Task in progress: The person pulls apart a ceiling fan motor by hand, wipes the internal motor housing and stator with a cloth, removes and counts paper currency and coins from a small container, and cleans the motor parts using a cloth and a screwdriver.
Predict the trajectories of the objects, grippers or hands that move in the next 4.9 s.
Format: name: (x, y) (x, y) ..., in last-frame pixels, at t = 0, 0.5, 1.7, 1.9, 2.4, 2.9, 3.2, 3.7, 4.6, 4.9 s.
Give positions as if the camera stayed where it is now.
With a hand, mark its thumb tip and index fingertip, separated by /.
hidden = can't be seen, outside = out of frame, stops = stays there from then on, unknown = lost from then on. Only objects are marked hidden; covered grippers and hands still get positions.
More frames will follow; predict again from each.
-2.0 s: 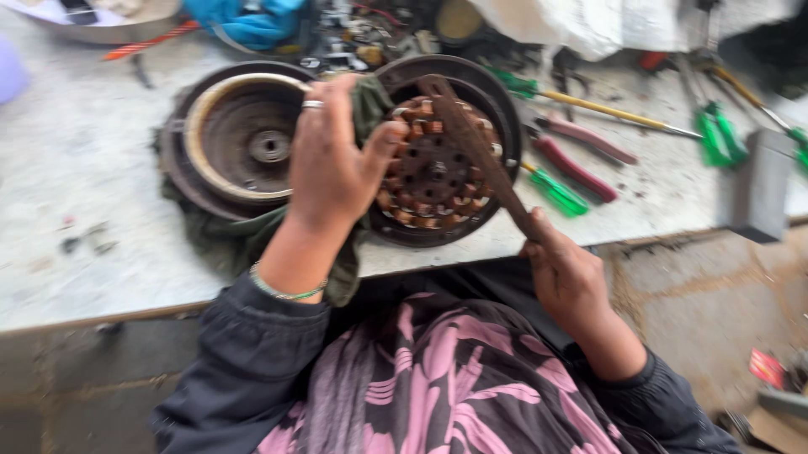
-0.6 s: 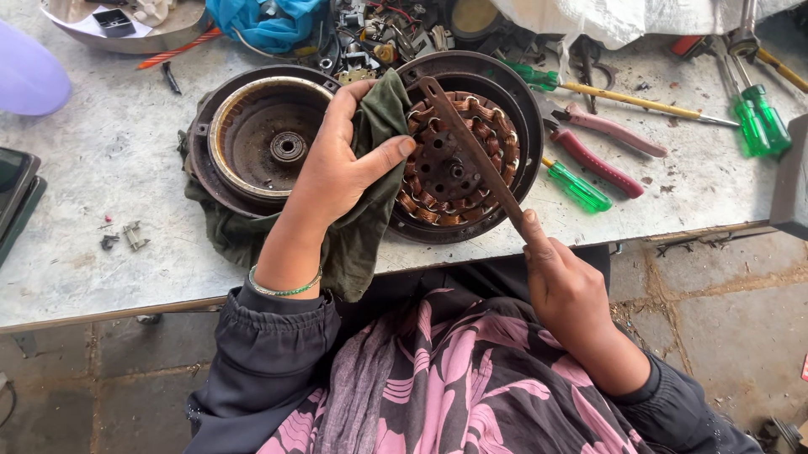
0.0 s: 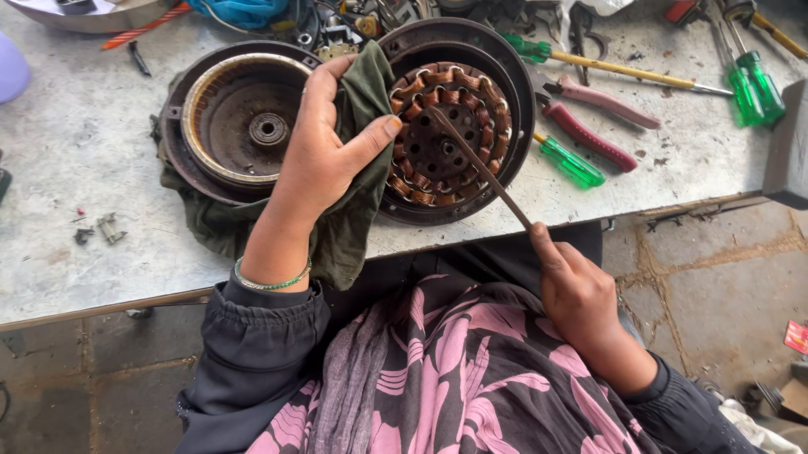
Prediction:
rusty flat metal strip: (490, 180) (579, 199) (507, 216) (509, 217) (497, 210) (511, 218) (528, 239) (513, 202) (558, 234) (668, 160)
left hand: (395, 125)/(364, 61) (386, 122)/(358, 62) (388, 130)/(362, 70) (391, 132)/(363, 71) (392, 129)/(363, 75) (385, 129)/(358, 69) (393, 127)/(358, 68) (389, 129)/(351, 72) (389, 127)/(349, 74) (368, 110)/(348, 74)
right hand: (551, 263)/(537, 226) (601, 282)/(610, 249) (570, 289)/(570, 243) (569, 292)/(570, 246) (559, 291)/(556, 236) (591, 309)/(571, 249) (594, 318)/(581, 262) (572, 296)/(557, 243) (607, 315)/(593, 264) (676, 251)/(703, 197)

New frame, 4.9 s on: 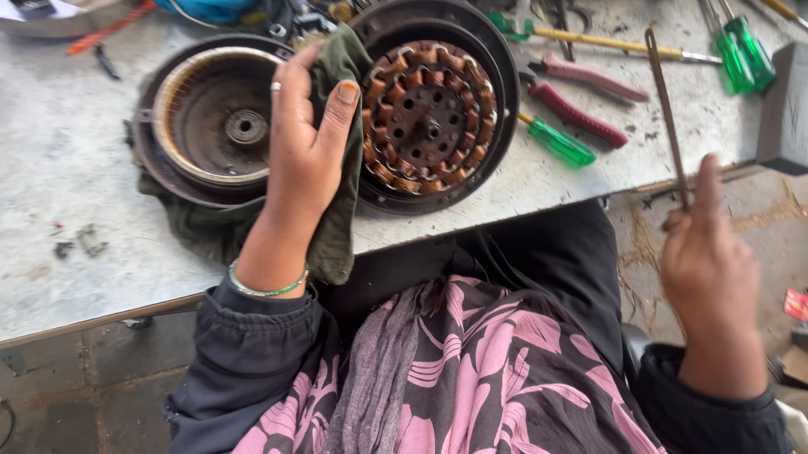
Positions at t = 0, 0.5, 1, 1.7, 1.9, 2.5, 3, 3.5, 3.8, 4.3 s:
fan stator with copper coils in dark housing: (428, 111) (436, 113) (440, 120) (443, 117) (446, 122) (436, 131) (431, 131) (403, 75) (404, 64) outside
olive green cloth: (333, 195) (319, 173) (345, 200) (354, 193) (357, 192) (276, 152) (268, 256) (268, 271) (272, 271) (274, 264)
rusty flat metal strip: (669, 126) (648, 87) (670, 132) stops
left hand: (352, 87)/(329, 51) (273, 63)/(293, 34) (384, 105)/(369, 78) (370, 98)/(372, 75) (367, 98)/(373, 79) (185, 103)/(201, 68) (275, 229)/(284, 222) (267, 227)/(267, 216) (267, 230)/(267, 219) (276, 239)/(270, 237)
right hand: (680, 219)/(707, 162) (659, 131)/(685, 95) (507, 166)/(514, 130) (465, 195)/(507, 116) (462, 201)/(512, 124) (456, 221)/(539, 132) (449, 233)/(525, 136) (426, 182)/(479, 77) (417, 176)/(425, 82) (387, 110)/(376, 8)

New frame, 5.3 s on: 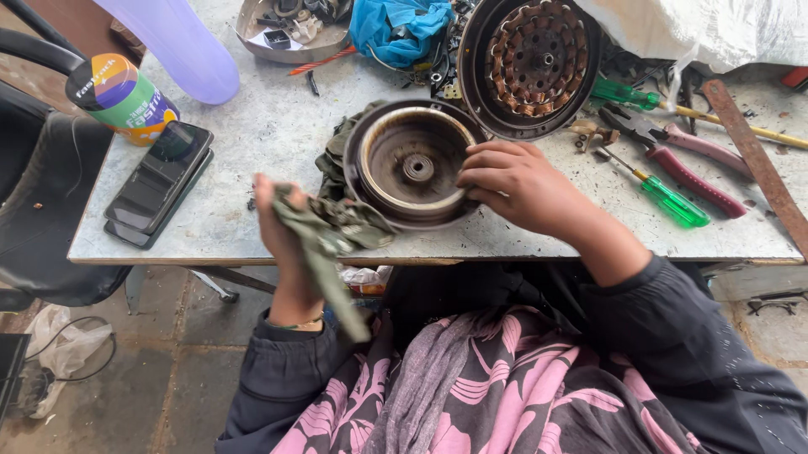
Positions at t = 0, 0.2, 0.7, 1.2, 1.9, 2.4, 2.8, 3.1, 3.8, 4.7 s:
round fan rotor housing with bearing: (417, 164) (432, 180) (415, 188) (463, 184) (457, 193) (453, 202) (448, 196) (451, 193) (456, 190) (451, 195)
olive green cloth: (328, 233) (300, 212) (351, 195) (414, 191) (417, 199) (402, 194) (385, 209) stops
rusty flat metal strip: (761, 170) (761, 170) (761, 170) (799, 176) (667, 136) stops
long yellow screwdriver with green handle: (707, 117) (707, 117) (707, 117) (707, 117) (740, 95) (764, 103) (691, 168) (649, 204) (581, 265) (632, 266)
left hand: (279, 188)/(296, 196) (249, 171)/(265, 173) (347, 133)/(341, 113) (405, 148)/(398, 124) (392, 159)/(385, 140) (367, 163)/(369, 148) (380, 158)/(375, 137) (394, 146)/(392, 133) (390, 153)/(389, 139) (391, 152)/(380, 147)
right hand: (471, 196)/(462, 179) (509, 187)/(483, 179) (544, 199)/(539, 164) (795, 204)/outside (670, 111)/(677, 101) (662, 107)/(666, 87) (707, 182)/(732, 151) (650, 239)/(663, 203) (672, 357)/(655, 313) (708, 364)/(681, 309)

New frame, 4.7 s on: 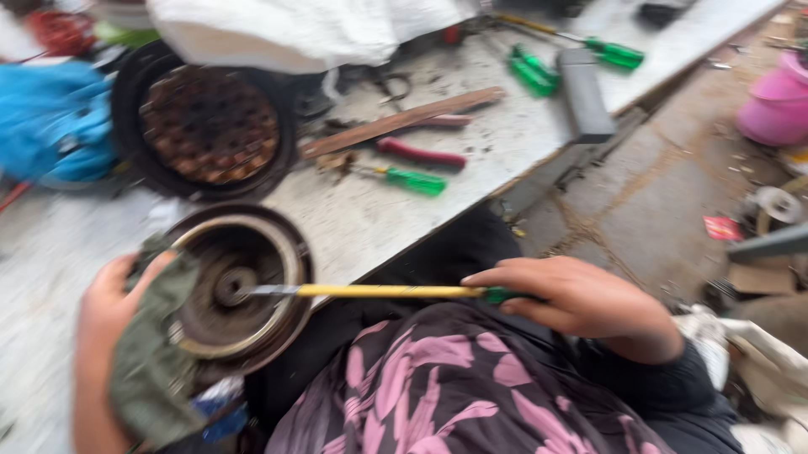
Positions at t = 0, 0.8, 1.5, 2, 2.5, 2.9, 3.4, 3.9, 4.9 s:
round fan rotor housing with bearing: (235, 285) (219, 315) stops
olive green cloth: (154, 347) (121, 370) stops
long yellow screwdriver with green handle: (391, 291) (287, 209) (331, 190) (298, 215) stops
colourful Fastrack tin: hidden outside outside outside outside outside (339, 410) (346, 388) (351, 388)
round Fastrack tin lid: hidden outside outside outside outside outside (373, 222) (363, 214) (363, 214)
folded banknotes: hidden hidden hidden hidden hidden hidden (327, 398) (353, 388) (347, 386)
left hand: (162, 260)/(153, 256) outside outside (354, 445)/outside (373, 450)/(297, 380) outside/(398, 370) outside/(308, 350) (372, 413)/(327, 338) (380, 423)/(332, 337)
right hand: (507, 312)/(469, 279) (388, 218)/(366, 196) (406, 205)/(396, 179) outside outside outside (358, 251)/(340, 221) (391, 379)/(346, 359) (401, 405)/(344, 406)

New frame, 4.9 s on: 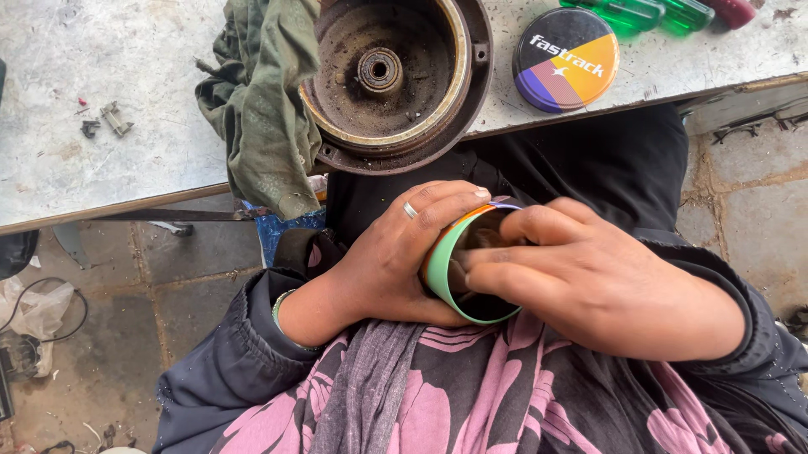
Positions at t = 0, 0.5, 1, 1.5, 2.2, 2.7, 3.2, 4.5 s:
colourful Fastrack tin: (480, 262) (482, 262) (482, 262) (483, 264) (492, 272) (496, 279) (498, 275) (491, 263)
folded banknotes: (473, 259) (474, 258) (467, 267) (498, 259) (568, 130) (544, 183) (541, 197) (483, 260)
left hand: (478, 313)/(481, 196) (480, 316)/(483, 196) (478, 319)/(485, 197) (478, 328)/(479, 198) (480, 332)/(498, 208) (477, 335)/(503, 211) (480, 334)/(501, 205) (485, 329)/(499, 196)
right hand: (525, 309)/(468, 277) (499, 292)/(506, 272) (515, 291)/(484, 264) (541, 264)/(533, 228) (613, 112)/(656, 39) (556, 162)/(546, 156) (565, 220)/(543, 198) (532, 283)/(508, 256)

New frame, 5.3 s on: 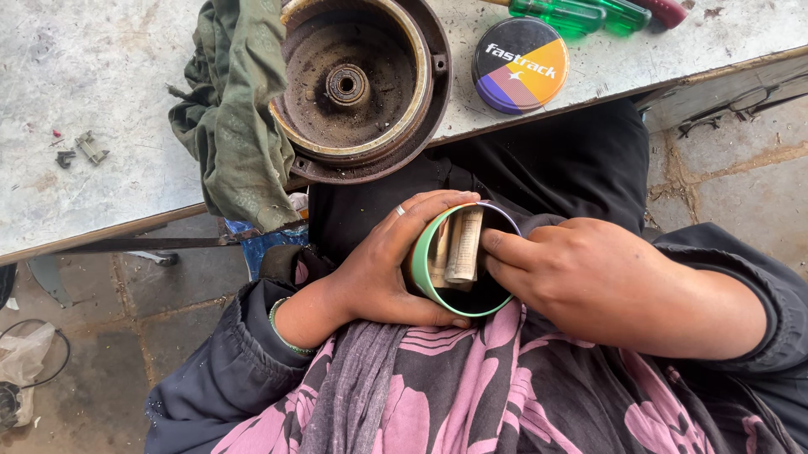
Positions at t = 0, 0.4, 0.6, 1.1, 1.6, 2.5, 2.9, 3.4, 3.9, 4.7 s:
folded banknotes: (462, 247) (469, 257) (475, 257) (509, 209) (494, 221) (459, 267) (468, 263) (454, 246) (451, 252) (444, 243)
left hand: (461, 326)/(467, 199) (460, 329)/(471, 202) (460, 330)/(470, 202) (465, 328)/(477, 201) (464, 328)/(471, 198) (462, 329)/(469, 201) (465, 325)/(478, 218) (458, 270)/(456, 211) (455, 283)/(459, 216) (450, 282)/(458, 214)
right hand: (539, 295)/(501, 258) (514, 272)/(504, 238) (511, 248)/(499, 226) (547, 150)/(537, 146) (531, 221)/(524, 192) (465, 278)/(463, 233) (539, 316)/(500, 283) (517, 304)/(492, 283) (506, 296)/(498, 282) (489, 287)/(459, 268)

